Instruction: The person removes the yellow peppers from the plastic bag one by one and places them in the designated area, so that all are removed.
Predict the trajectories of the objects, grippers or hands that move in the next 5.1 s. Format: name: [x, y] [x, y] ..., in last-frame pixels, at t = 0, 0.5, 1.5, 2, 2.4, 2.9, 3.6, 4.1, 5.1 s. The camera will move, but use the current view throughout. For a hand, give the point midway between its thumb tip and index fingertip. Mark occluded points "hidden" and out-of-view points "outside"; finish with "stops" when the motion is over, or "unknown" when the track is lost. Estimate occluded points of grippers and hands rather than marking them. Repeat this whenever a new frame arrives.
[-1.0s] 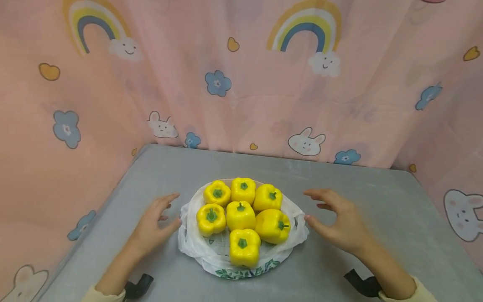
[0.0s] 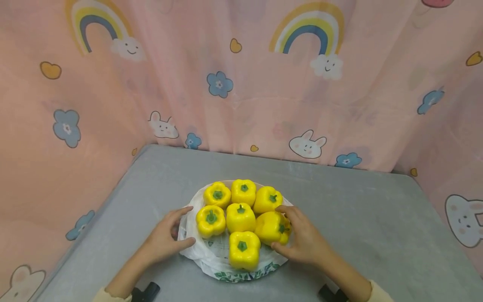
yellow bell pepper: [272, 228] [272, 229] [300, 202] [312, 192] [311, 190] stops
right hand: [280, 226] [279, 226] [308, 196] [316, 185] [313, 183] [311, 183] [306, 180] [282, 191] [270, 197]

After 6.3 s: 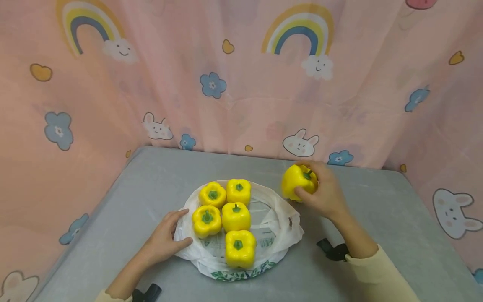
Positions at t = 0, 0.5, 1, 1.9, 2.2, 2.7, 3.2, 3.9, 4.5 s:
yellow bell pepper: [299, 182] [331, 178] [335, 183] [325, 188] stops
right hand: [303, 176] [333, 170] [338, 177] [327, 184] [326, 184] [328, 182] [317, 186] [280, 208] [253, 234]

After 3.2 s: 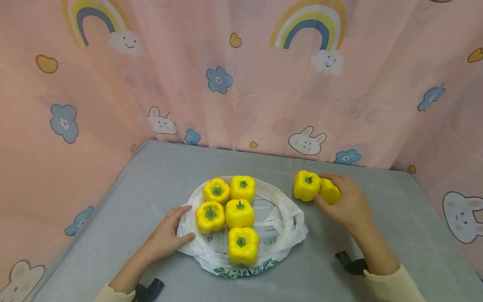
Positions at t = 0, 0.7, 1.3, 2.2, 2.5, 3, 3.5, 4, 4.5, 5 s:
yellow bell pepper: [243, 246] [243, 246] [243, 246] [243, 246] [245, 245] [261, 226] [297, 194] [334, 182] [366, 182] [368, 185]
right hand: [323, 186] [284, 207] [257, 233] [249, 243] [251, 241] [268, 222] [306, 189] [344, 177] [376, 173] [380, 177]

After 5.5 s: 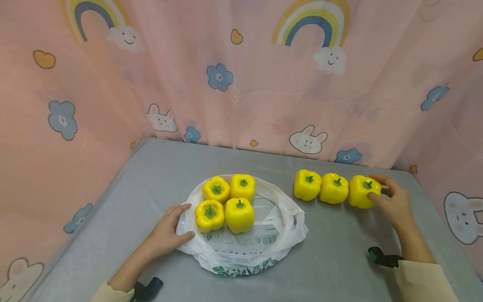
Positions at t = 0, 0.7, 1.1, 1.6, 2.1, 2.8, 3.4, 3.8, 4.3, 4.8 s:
yellow bell pepper: [239, 215] [239, 215] [239, 215] [239, 215] [239, 215] [239, 215] [239, 215] [239, 215] [240, 215] [255, 210]
right hand: [375, 182] [371, 185] [371, 184] [362, 180] [336, 179] [289, 191] [258, 207] [251, 208] [249, 211] [265, 208]

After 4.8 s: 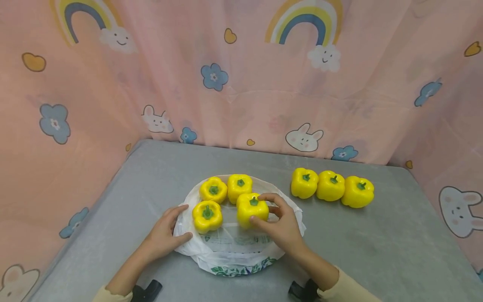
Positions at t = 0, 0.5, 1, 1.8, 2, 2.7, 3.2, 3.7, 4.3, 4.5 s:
yellow bell pepper: [252, 210] [290, 199] [316, 200] [311, 206] [310, 206] [314, 208] stops
right hand: [262, 208] [299, 199] [325, 198] [321, 203] [321, 203] [324, 196] [308, 184] [272, 181] [256, 181] [252, 181]

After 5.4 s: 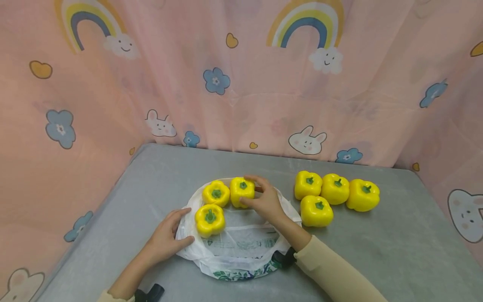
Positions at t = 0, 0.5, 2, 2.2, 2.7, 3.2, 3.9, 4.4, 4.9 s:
yellow bell pepper: [242, 192] [246, 191] [353, 200] [356, 206] [351, 211] [347, 212] [344, 213] [338, 209] [338, 209]
right hand: [249, 187] [254, 186] [356, 197] [361, 202] [358, 208] [353, 209] [348, 210] [346, 204] [320, 193]

